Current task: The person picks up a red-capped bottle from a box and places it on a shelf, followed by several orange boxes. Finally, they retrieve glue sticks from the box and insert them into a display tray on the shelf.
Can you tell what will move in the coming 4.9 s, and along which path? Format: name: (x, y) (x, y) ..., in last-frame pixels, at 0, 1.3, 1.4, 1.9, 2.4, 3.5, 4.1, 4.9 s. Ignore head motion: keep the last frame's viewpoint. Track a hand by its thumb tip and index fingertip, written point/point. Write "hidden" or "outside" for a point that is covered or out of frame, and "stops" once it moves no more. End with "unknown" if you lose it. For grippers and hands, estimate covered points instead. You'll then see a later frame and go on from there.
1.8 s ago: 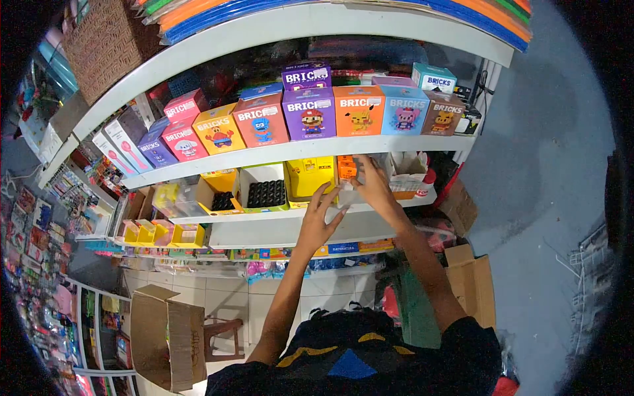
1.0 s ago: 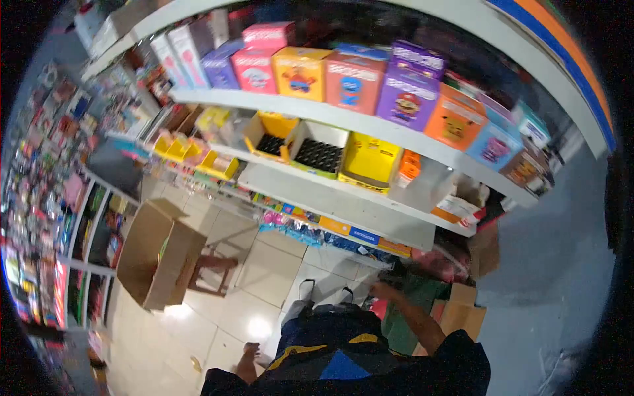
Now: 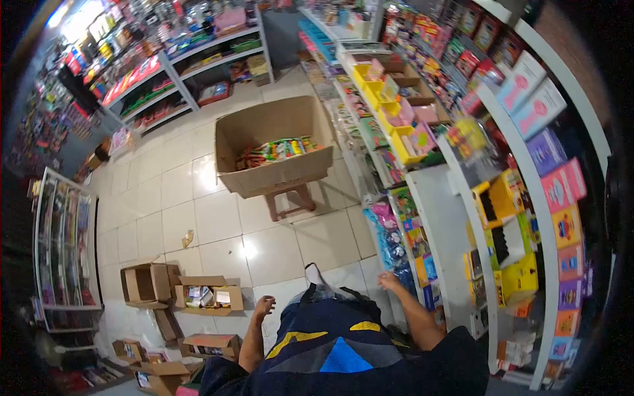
small orange and white box: hidden (310, 152) (310, 152) (310, 152) (310, 151) (309, 151) (307, 148) (272, 117)
small orange and white box: hidden (305, 140) (305, 140) (308, 151) (311, 159) (312, 160) (307, 155) (267, 126)
left hand: (274, 299)/(273, 298) (246, 168)/(247, 160) (249, 169)/(250, 164) (249, 162)/(252, 161) (248, 160)/(252, 157) (248, 161)/(251, 158) (251, 166)/(251, 159) (268, 131)/(270, 126)
right hand: (377, 277)/(377, 276) (308, 118)/(311, 122) (302, 122)/(304, 125) (314, 150)/(312, 146) (312, 151)/(311, 146) (311, 153)/(310, 151) (308, 149)/(309, 149) (272, 119)/(271, 116)

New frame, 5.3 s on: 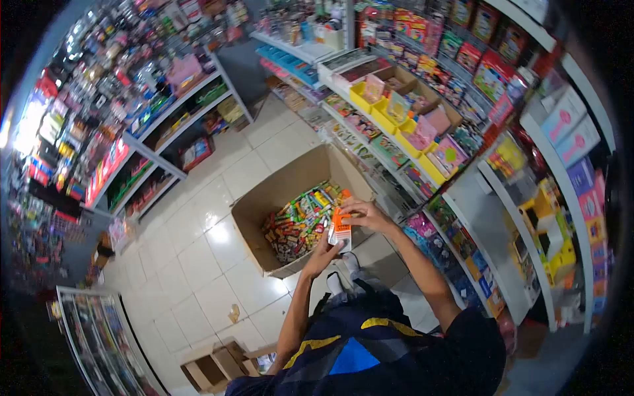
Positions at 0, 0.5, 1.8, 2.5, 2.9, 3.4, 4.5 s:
small orange and white box: (342, 221) (402, 255) (577, 307) (568, 285) stops
small orange and white box: (340, 232) (393, 260) (503, 304) (512, 294) (521, 299) (552, 309) (563, 288)
left hand: (343, 243)/(336, 226) (395, 273)/(395, 260) (504, 312)/(506, 304) (514, 303)/(514, 295) (524, 307)/(525, 300) (552, 310)/(554, 309) (558, 303)/(568, 294)
right hand: (346, 223)/(341, 215) (413, 256)/(414, 246) (575, 315)/(581, 311) (566, 291)/(573, 283) (568, 293)/(577, 287) (564, 320)/(568, 309) (567, 297)/(573, 289)

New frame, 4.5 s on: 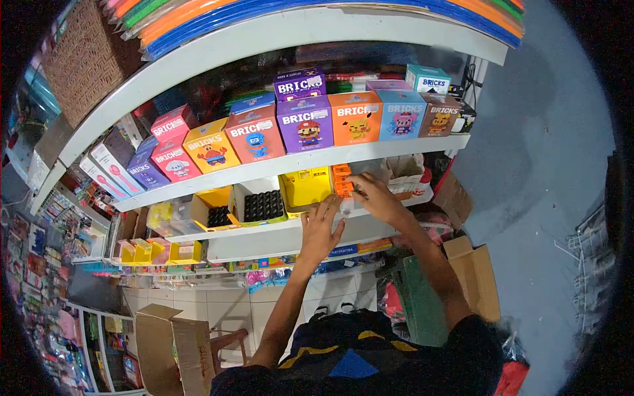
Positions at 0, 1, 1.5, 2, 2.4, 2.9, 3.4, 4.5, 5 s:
small orange and white box: hidden hidden hidden hidden hidden (185, 323) (185, 323) (184, 326) (184, 336)
left hand: (343, 221)/(340, 199) (309, 282)/(303, 268) (300, 384)/(302, 384) (304, 386)/(307, 387) (285, 394)/(288, 394) outside (187, 395)/outside (178, 388)/(175, 388) (179, 388)/(176, 388)
right hand: (355, 193)/(351, 179) (324, 267)/(320, 259) (380, 302)/(378, 301) (319, 299)/(321, 298) (274, 311)/(275, 309) (266, 316)/(269, 315) (177, 303)/(178, 302) (184, 325)/(184, 325) (183, 333)/(182, 332)

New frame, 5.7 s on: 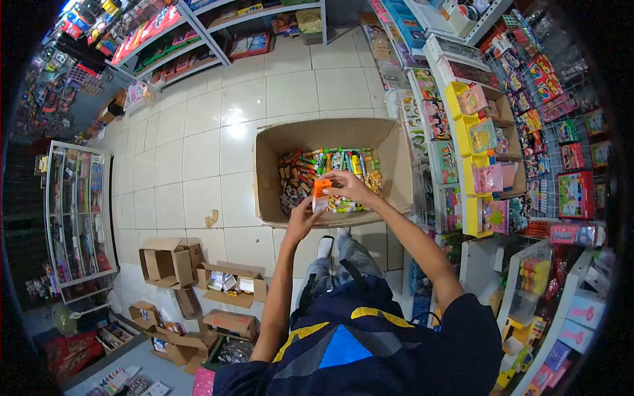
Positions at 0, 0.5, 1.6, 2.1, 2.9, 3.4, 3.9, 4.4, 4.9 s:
small orange and white box: (321, 193) (292, 201) (297, 197) (299, 197) (324, 261) (383, 310) (417, 360) (437, 380) (437, 373)
yellow glue bottle with black cap: (356, 164) (356, 164) (338, 192) (342, 192) (372, 251) (407, 313) (434, 371) outside (503, 382)
left hand: (323, 210)/(318, 196) (301, 212)/(293, 210) (303, 209)/(294, 207) (303, 210)/(294, 206) (326, 277)/(327, 264) (371, 320)/(382, 313) (404, 364)/(413, 361) (426, 384)/(432, 381) (425, 376)/(432, 373)
right hand: (328, 188)/(323, 178) (356, 174)/(360, 172) (340, 196)/(335, 188) (346, 198)/(344, 192) (358, 256)/(363, 247) (389, 315)/(401, 297) (436, 361)/(437, 353) outside/(496, 395) (501, 370)/(507, 371)

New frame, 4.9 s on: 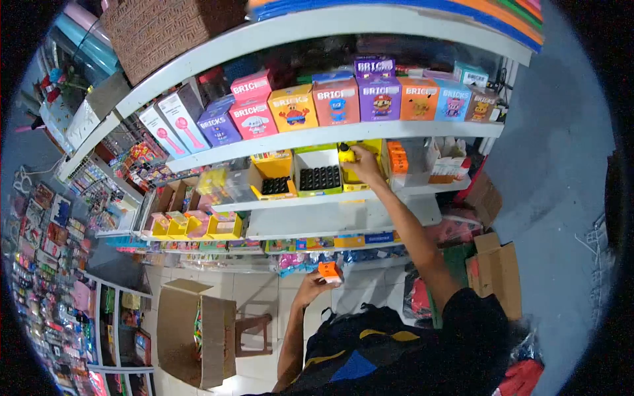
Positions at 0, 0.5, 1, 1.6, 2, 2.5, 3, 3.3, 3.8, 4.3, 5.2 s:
small orange and white box: (330, 272) (331, 273) (332, 272) (320, 244) (331, 239) (321, 243) (311, 255) (314, 255) (316, 248) (357, 243) (412, 151)
small red bottle with white cap: hidden hidden hidden (332, 236) (345, 229) (353, 164) (349, 165) stops
left hand: (336, 287)/(336, 277) (336, 286)/(338, 275) (338, 285)/(339, 273) (333, 256)/(331, 248) (342, 253)/(342, 243) (333, 257)/(331, 248) (324, 265)/(321, 259) (325, 265)/(323, 260) (326, 261)/(325, 253) (354, 262)/(353, 245) (335, 289)/(333, 282)
right hand: (343, 163)/(348, 150) (348, 166)/(352, 150) (350, 165)/(354, 163) (343, 188)/(345, 178) (349, 237)/(346, 229) (354, 172)/(357, 162) (350, 171)/(355, 161) (350, 171)/(353, 163) (352, 170)/(356, 158) (365, 243)/(359, 230) (418, 158)/(416, 145)

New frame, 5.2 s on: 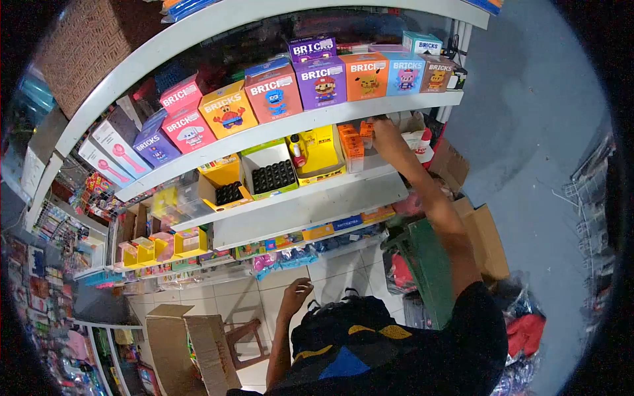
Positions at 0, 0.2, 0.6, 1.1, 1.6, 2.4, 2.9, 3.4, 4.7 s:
left hand: (312, 287)/(309, 280) (315, 288)/(312, 281) (316, 288)/(313, 282) (317, 290)/(313, 282) (316, 291)/(311, 284) (304, 349)/(302, 350) (328, 380)/(330, 378) outside outside
right hand: (373, 138)/(370, 125) (367, 140)/(363, 121) (365, 140)/(359, 120) (364, 139)/(358, 118) (367, 138)/(360, 112) (346, 288)/(344, 285) (342, 286)/(344, 287) (272, 316)/(273, 314) (194, 289)/(196, 289)

